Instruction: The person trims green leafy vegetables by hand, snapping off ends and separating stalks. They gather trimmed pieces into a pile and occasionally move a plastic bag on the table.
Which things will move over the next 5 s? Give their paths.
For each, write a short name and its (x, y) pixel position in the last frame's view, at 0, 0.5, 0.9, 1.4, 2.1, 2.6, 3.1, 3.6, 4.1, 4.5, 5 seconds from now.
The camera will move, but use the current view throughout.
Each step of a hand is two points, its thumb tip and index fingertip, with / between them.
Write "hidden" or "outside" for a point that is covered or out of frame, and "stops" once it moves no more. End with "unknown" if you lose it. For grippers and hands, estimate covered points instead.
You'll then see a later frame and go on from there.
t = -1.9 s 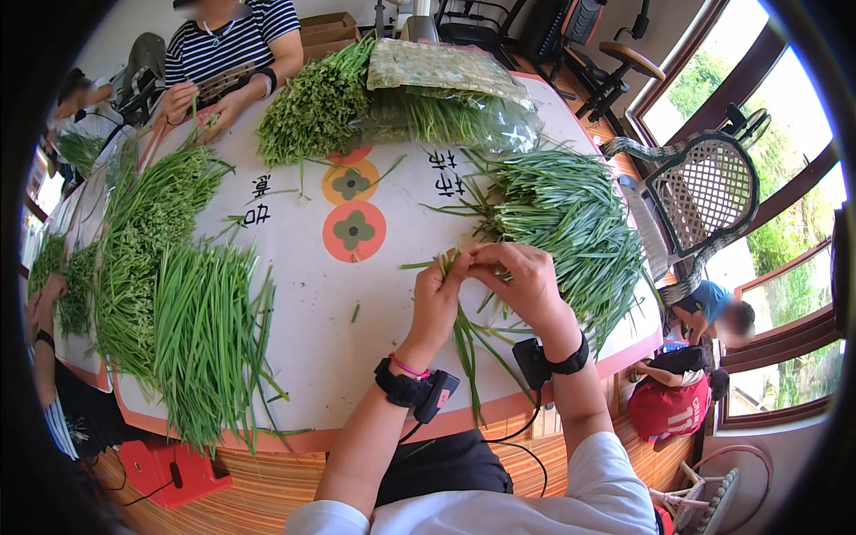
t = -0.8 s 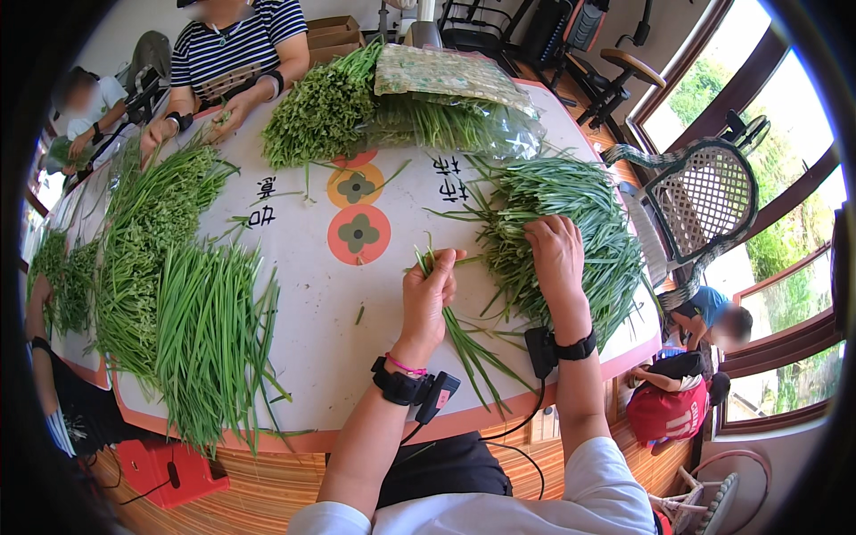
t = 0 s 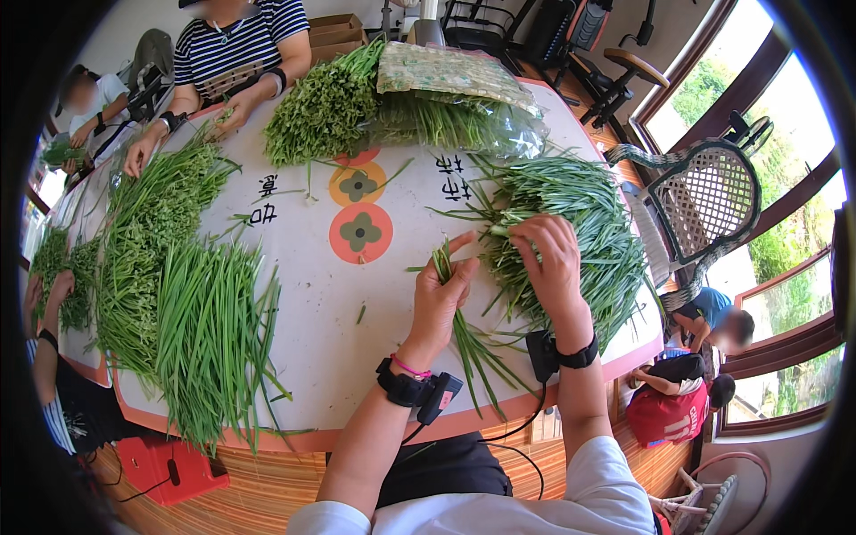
left hand: (474, 256)/(479, 243) (477, 265)/(479, 254) (446, 251)/(460, 258) (462, 257)/(473, 252) (420, 244)/(435, 269) (484, 276)/(488, 260) (398, 249)/(424, 263) (445, 250)/(456, 250) (427, 250)/(448, 258) (449, 252)/(455, 247) (437, 249)/(453, 261)
right hand: (516, 239)/(519, 232) (489, 267)/(494, 258) (526, 243)/(531, 237) (486, 266)/(485, 255) (524, 235)/(527, 226) (479, 283)/(479, 274) (523, 244)/(521, 232) (519, 238)/(523, 232) (506, 244)/(512, 229) (510, 243)/(514, 233) (518, 234)/(521, 226)

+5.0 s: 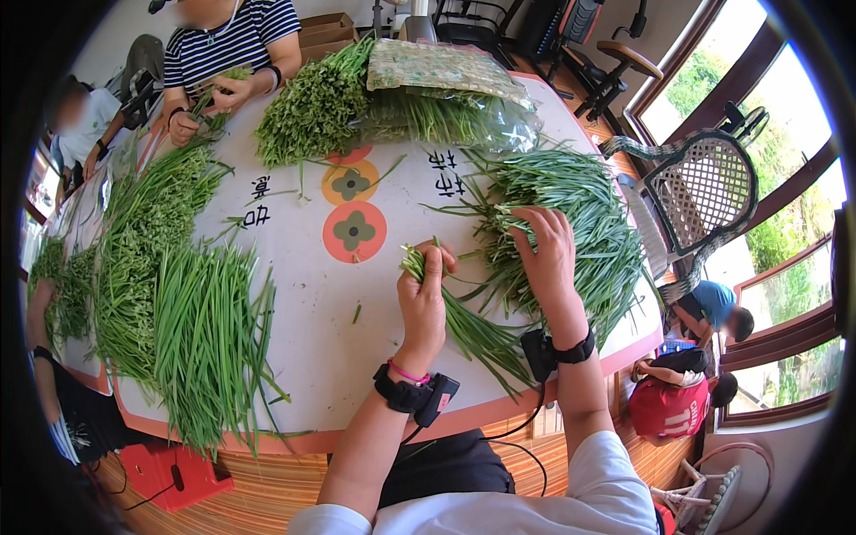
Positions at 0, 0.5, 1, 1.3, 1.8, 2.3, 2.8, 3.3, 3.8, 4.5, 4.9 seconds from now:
bunch of green chives: (461, 321) (468, 332) (462, 317) (460, 313) (468, 322) (468, 318) (466, 319) (456, 316) (473, 332) (446, 305) (449, 299)
left hand: (432, 246)/(448, 257) (481, 267)/(478, 252) (424, 245)/(443, 249) (420, 247)/(440, 261) (458, 248)/(465, 236) (433, 242)/(455, 252) (432, 241)/(453, 251) (422, 244)/(440, 251) (473, 273)/(479, 261) (405, 228)/(419, 242) (409, 222)/(425, 234)
right hand: (514, 229)/(517, 220) (502, 245)/(505, 238) (520, 229)/(520, 217) (521, 227)/(518, 214) (477, 274)/(468, 254) (524, 228)/(528, 210) (525, 226)/(525, 212) (523, 219)/(525, 213) (474, 283)/(471, 272) (429, 174)/(434, 132) (425, 139)/(443, 112)

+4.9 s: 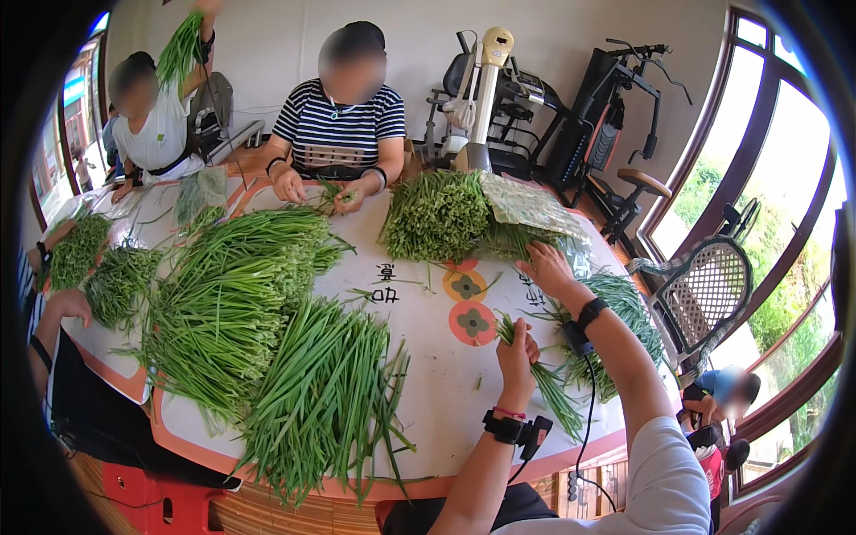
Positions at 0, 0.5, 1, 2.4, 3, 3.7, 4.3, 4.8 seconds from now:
bunch of green chives: (542, 374) (542, 395) (535, 392) (531, 390) (528, 391) (542, 391) stops
green-patterned plastic bag: (528, 205) (528, 205) (528, 205) (528, 205) (528, 205) (531, 181) (584, 190) (539, 131)
left hand: (519, 319)/(526, 329) (534, 328)/(543, 330) (529, 327)/(537, 330) (523, 327)/(525, 337) (516, 329)/(523, 339) (529, 327)/(539, 336) (528, 325)/(539, 335) (524, 322)/(533, 331)
right hand: (518, 261)/(529, 242) (558, 285)/(560, 271) (612, 318)/(611, 310) (593, 311)/(591, 305) (574, 292)/(577, 286) (558, 189)/(557, 189) (613, 179)/(611, 185) (596, 117)/(590, 100)

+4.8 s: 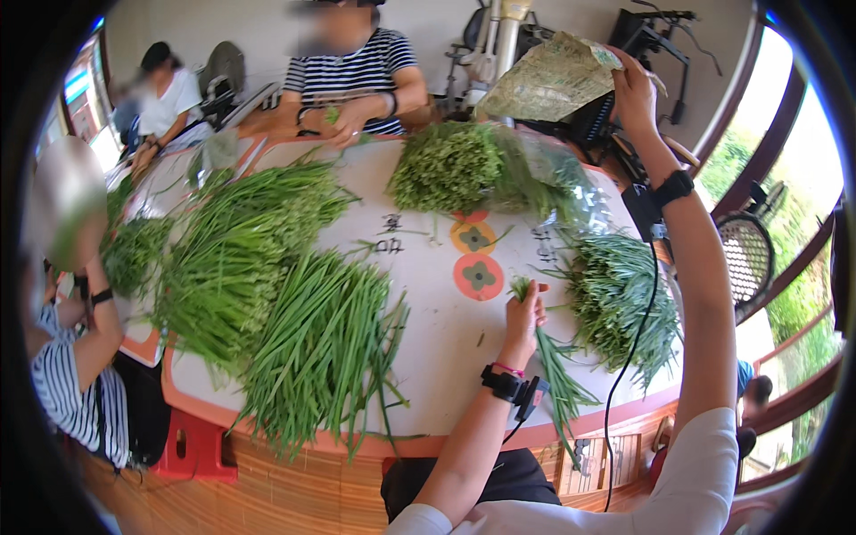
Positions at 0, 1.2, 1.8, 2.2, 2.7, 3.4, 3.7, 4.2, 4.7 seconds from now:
green-patterned plastic bag: (551, 78) (380, 114) (357, 111) (183, 175) stops
right hand: (614, 65)/(607, 48) (441, 95)/(403, 51) (400, 108)/(368, 66) (436, 131)/(422, 88) (654, 253)/(653, 244) (614, 249)/(612, 241) (561, 201)/(570, 176) (558, 223)/(564, 202) (622, 270)/(613, 263)

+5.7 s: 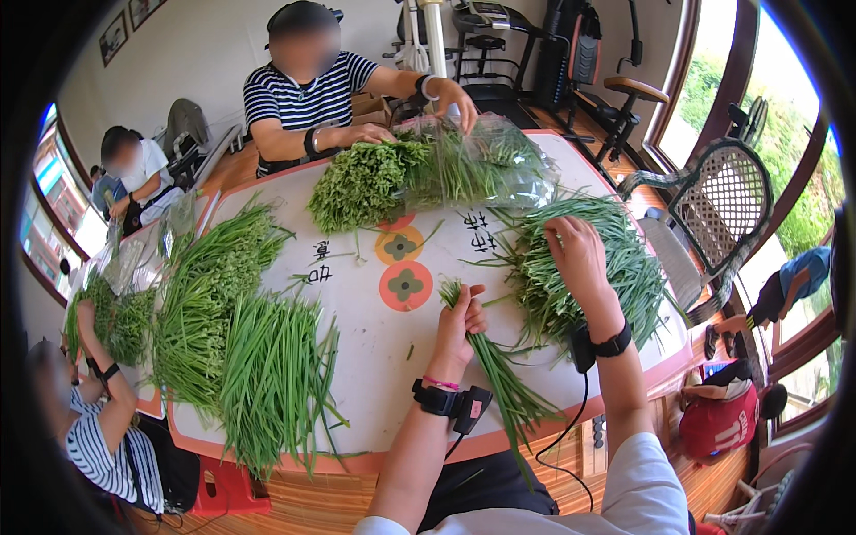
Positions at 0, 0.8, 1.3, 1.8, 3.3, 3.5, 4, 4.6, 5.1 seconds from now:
left hand: (463, 284)/(481, 289) (493, 293)/(496, 305) (488, 292)/(493, 302) (476, 289)/(487, 296) (490, 293)/(504, 289) (489, 294)/(498, 291) (468, 291)/(492, 294) (490, 296)/(505, 303) (477, 286)/(494, 291)
right hand: (548, 235)/(548, 232) (494, 287)/(500, 282) (496, 283)/(495, 285) (538, 259)/(538, 251) (500, 297)/(504, 289) (524, 272)/(529, 266) (569, 262)/(567, 253) (503, 298)/(503, 288) (574, 267)/(572, 254)

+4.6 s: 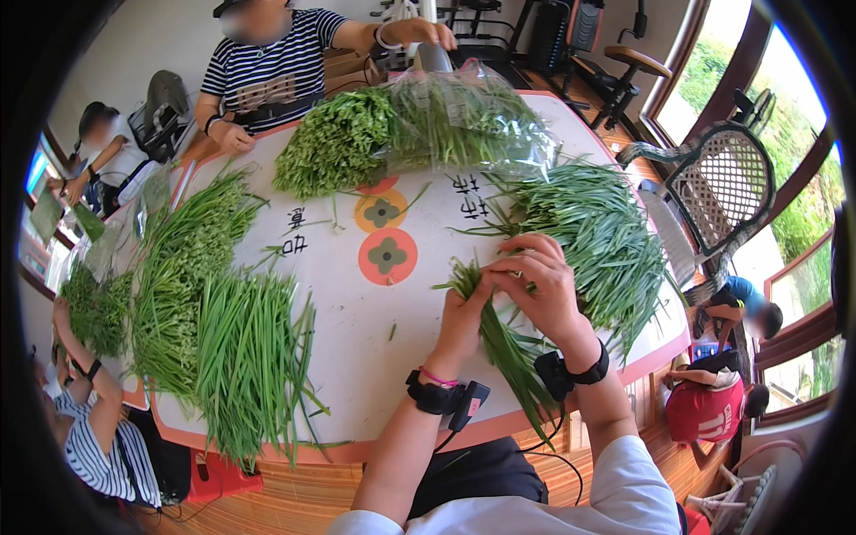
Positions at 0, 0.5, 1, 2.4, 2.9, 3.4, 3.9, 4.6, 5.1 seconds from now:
bunch of green chives: (496, 337) (491, 339) (502, 336) (484, 331) (427, 317) (249, 372) (233, 357) hidden hidden
left hand: (483, 271)/(500, 279) (469, 260)/(488, 265) (478, 259)/(501, 264) (458, 260)/(469, 259) (357, 263)/(382, 263) (279, 299)/(271, 316) (290, 287)/(247, 263) (316, 327)/(281, 280) (496, 239)/(519, 227)
right hand: (500, 276)/(500, 265) (576, 241)/(574, 227) (577, 239)/(570, 227) (483, 290)/(485, 277) (502, 266)/(497, 273) (501, 254)/(489, 266) (494, 263)/(485, 270) (490, 268)/(482, 276) (576, 224)/(581, 207)

